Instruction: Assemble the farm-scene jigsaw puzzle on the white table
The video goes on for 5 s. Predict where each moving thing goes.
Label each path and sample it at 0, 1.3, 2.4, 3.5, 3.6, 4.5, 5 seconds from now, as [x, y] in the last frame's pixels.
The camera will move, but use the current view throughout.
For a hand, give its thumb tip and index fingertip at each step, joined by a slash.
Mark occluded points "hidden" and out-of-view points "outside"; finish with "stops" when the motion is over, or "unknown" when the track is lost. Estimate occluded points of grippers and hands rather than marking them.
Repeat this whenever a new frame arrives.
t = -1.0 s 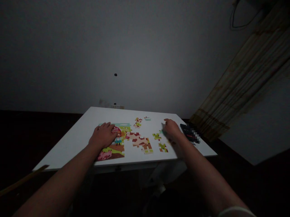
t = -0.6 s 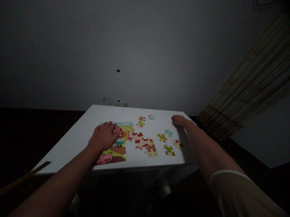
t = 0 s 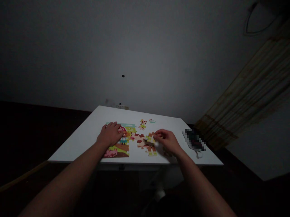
green and brown fence puzzle piece: [151, 136] [141, 152] [141, 152] [140, 153] [141, 154] [134, 153] [132, 152]
right hand: [154, 136]/[154, 135] [146, 154]/[143, 149] [146, 156]/[140, 150] [146, 156]/[146, 145] [146, 156]/[146, 145] [141, 157]/[135, 152] [138, 155]/[130, 151]

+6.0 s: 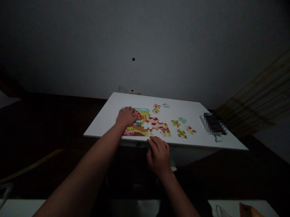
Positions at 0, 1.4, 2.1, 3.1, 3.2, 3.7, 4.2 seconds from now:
cow-spotted puzzle piece: [157, 106] [157, 106] [157, 106] [157, 106] [157, 106] [156, 105] [157, 126]
right hand: [151, 151]/[146, 140] [151, 152]/[148, 139] [151, 152]/[148, 140] [163, 108]/[160, 107] [160, 106]/[159, 105] [156, 104]/[156, 102] [159, 126]/[162, 118]

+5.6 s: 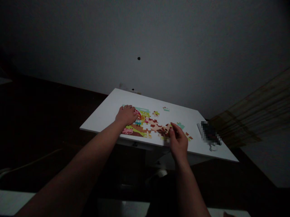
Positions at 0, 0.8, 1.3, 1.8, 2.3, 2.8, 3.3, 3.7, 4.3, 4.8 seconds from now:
cow-spotted puzzle piece: [168, 128] [162, 120] [161, 122] [161, 122] [161, 121] hidden hidden hidden hidden [161, 122]
yellow-green puzzle piece with pink patch: [156, 113] [156, 113] [156, 113] [156, 113] [156, 113] [155, 113] [156, 116] [147, 122] [145, 124] [145, 124]
right hand: [171, 128]/[170, 123] [162, 120]/[161, 118] [161, 123]/[159, 122] [165, 123]/[159, 122] [163, 122]/[159, 122] [155, 115]/[156, 110] [157, 120]/[153, 113] [150, 125]/[146, 120] [146, 127]/[144, 127] [144, 140]/[143, 127]

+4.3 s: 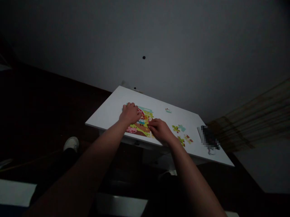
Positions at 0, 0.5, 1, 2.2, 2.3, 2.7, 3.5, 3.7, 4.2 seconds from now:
brown and cream fence puzzle piece: [188, 139] [188, 139] [188, 139] [184, 137] [184, 137] [187, 134] [187, 137] [189, 135] [157, 133]
right hand: [149, 127]/[146, 127] [147, 140]/[146, 127] [144, 141]/[146, 126] [187, 138]/[184, 135] [186, 137]/[184, 134] [190, 136]/[187, 131] [188, 138]/[190, 135] [191, 135]/[191, 132] [160, 133]/[156, 131]

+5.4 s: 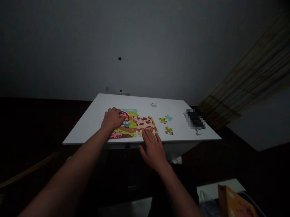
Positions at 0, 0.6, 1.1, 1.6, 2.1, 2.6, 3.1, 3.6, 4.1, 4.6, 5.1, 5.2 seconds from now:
lime-green puzzle piece with dark spots: [169, 130] [169, 135] [148, 112] [138, 109] stops
left hand: [125, 115]/[121, 113] [124, 115]/[121, 113] [123, 115]/[120, 114] [123, 115]/[121, 114] [126, 113]/[124, 112] [113, 112]/[117, 111] [108, 114]/[114, 113] [105, 112]/[108, 109] [102, 116]/[106, 115] [111, 131]/[113, 122] stops
right hand: [141, 146]/[140, 130] [173, 144]/[167, 137] [151, 114]/[148, 112] [140, 110]/[138, 107] stops

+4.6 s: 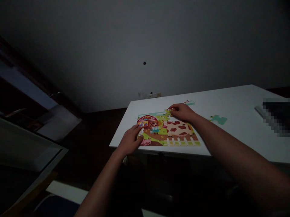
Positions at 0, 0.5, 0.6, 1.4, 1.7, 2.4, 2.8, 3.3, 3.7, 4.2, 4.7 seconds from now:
left hand: [142, 136]/[143, 128] [143, 136]/[144, 127] [143, 135]/[144, 126] [143, 133]/[144, 126] [143, 132]/[144, 126] [144, 131]/[144, 126] [145, 131]/[146, 126] [148, 129]/[148, 122] [149, 127]/[155, 123] [149, 128]/[154, 129] [150, 127]/[157, 125]

